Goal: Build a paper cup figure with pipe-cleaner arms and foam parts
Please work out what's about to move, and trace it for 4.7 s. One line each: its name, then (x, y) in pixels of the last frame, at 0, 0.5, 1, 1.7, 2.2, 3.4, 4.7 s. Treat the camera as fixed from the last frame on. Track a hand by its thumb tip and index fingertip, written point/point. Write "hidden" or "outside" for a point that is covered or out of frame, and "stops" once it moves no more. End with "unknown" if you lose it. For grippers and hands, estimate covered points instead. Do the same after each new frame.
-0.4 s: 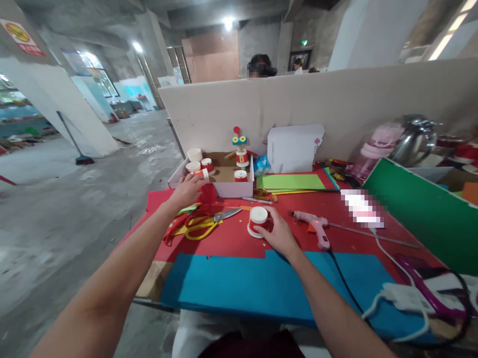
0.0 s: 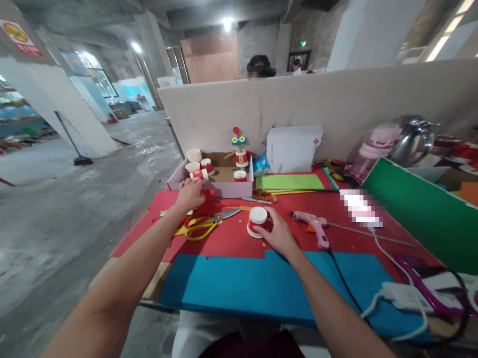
red and white paper cup: (258, 222) (258, 222) (258, 221) (259, 219) (261, 219) (272, 222) (274, 220)
pink hot glue gun: (315, 224) (315, 224) (315, 224) (315, 224) (316, 226) (328, 220) (328, 220)
red paper rectangle: (191, 202) (192, 200) (207, 195) stops
left hand: (201, 195)/(206, 187) (202, 189)/(210, 191) (230, 187)/(236, 186) (223, 211)/(226, 210) (241, 208)/(245, 206) (250, 212)/(255, 213) (265, 199)/(264, 200)
right hand: (256, 226)/(259, 209) (255, 226)/(259, 209) (255, 227)/(259, 209) (258, 224)/(261, 203) (318, 233)/(321, 227) (264, 228)/(269, 213) (302, 205)/(294, 203)

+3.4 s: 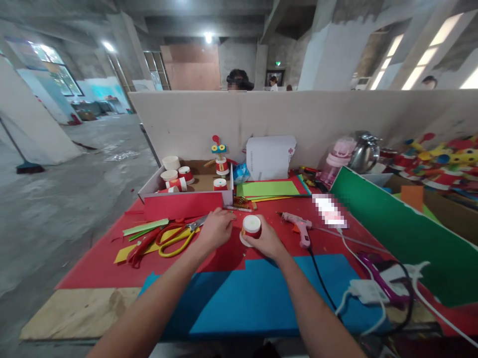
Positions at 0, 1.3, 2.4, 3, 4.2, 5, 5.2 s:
coiled yellow and black pipe cleaner: (245, 205) (249, 206) (244, 222) (252, 216) (244, 220) (238, 224) (235, 219)
left hand: (230, 221)/(235, 221) (245, 206)/(244, 207) (245, 224)/(248, 218) (249, 244)/(238, 244) (251, 225)/(249, 216) (250, 228)/(247, 223) (246, 223)/(241, 217)
right hand: (244, 236)/(248, 221) (278, 211)/(272, 209) (251, 222)/(246, 216) (257, 218)/(254, 215) (252, 221)/(252, 214) (250, 225)/(249, 229) (257, 222)/(255, 229)

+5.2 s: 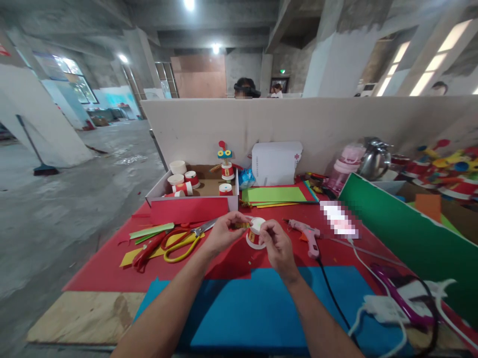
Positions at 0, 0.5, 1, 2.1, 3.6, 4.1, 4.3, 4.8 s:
pink hot glue gun: (308, 232) (308, 232) (308, 232) (305, 223) (275, 228) stops
left hand: (252, 230)/(246, 223) (246, 225)/(243, 219) (248, 231)/(247, 226) (243, 225)/(241, 219) (246, 227)/(243, 222) stops
right hand: (263, 229)/(261, 236) (248, 236)/(249, 237) (251, 233)/(253, 228) (304, 226)/(304, 233) (276, 235)/(278, 243) stops

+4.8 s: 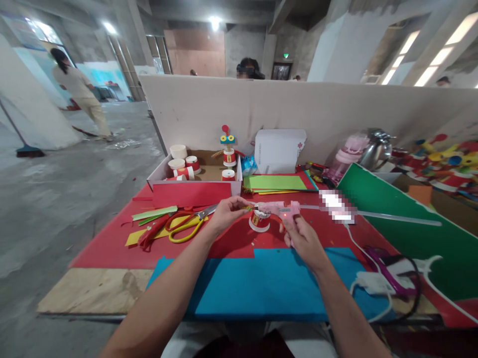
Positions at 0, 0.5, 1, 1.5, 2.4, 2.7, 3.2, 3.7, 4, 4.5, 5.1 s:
pink hot glue gun: (284, 210) (284, 210) (286, 212) (289, 214) (305, 223) (302, 222) (303, 226) stops
coiled yellow and black pipe cleaner: (247, 209) (248, 208) (247, 207) (245, 205) (240, 203) (239, 200) (215, 184) (240, 204) stops
left hand: (252, 211)/(250, 206) (253, 210)/(249, 206) (251, 209)/(247, 203) (248, 208)/(245, 203) (242, 205)/(240, 200) (242, 202)/(239, 196) (217, 185)/(212, 181) (244, 206)/(246, 202) (244, 208)/(247, 205) stops
right hand: (283, 217)/(284, 228) (283, 217)/(283, 228) (285, 216)/(281, 222) (288, 219)/(285, 227) (301, 228)/(306, 231) (297, 216)/(305, 217) (279, 208)/(282, 211) (258, 217)/(262, 205) (253, 216)/(261, 204) stops

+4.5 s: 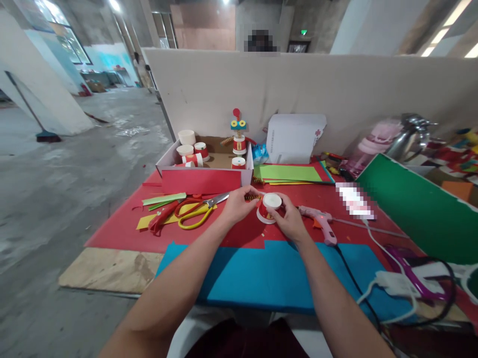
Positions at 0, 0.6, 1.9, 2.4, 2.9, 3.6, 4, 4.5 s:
left hand: (256, 199)/(260, 197) (257, 200)/(262, 197) (262, 202)/(263, 199) (261, 202)/(262, 199) (262, 203)/(263, 199) (239, 186)/(238, 194) (254, 195)/(247, 201) (262, 202)/(257, 200)

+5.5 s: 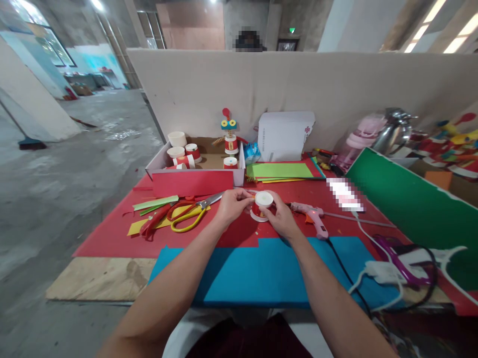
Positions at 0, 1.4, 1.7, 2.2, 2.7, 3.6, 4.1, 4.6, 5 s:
coiled yellow and black pipe cleaner: (250, 181) (250, 181) (250, 181) (250, 181) (252, 181) (256, 182) (244, 162) (256, 160) (240, 168)
left hand: (256, 198)/(252, 201) (215, 171)/(214, 183) (221, 201)/(223, 202) (221, 197)/(228, 197) (254, 179)/(254, 182) (258, 177)/(260, 180) (242, 155)/(247, 152) (252, 156)/(259, 156) (234, 163)/(234, 158)
right hand: (260, 206)/(262, 192) (265, 204)/(273, 183) (273, 215)/(268, 205) (260, 254)/(248, 251) (259, 257)/(248, 255) (259, 255)/(250, 255) (260, 248)/(252, 250) (259, 253)/(250, 254) (260, 212)/(276, 188)

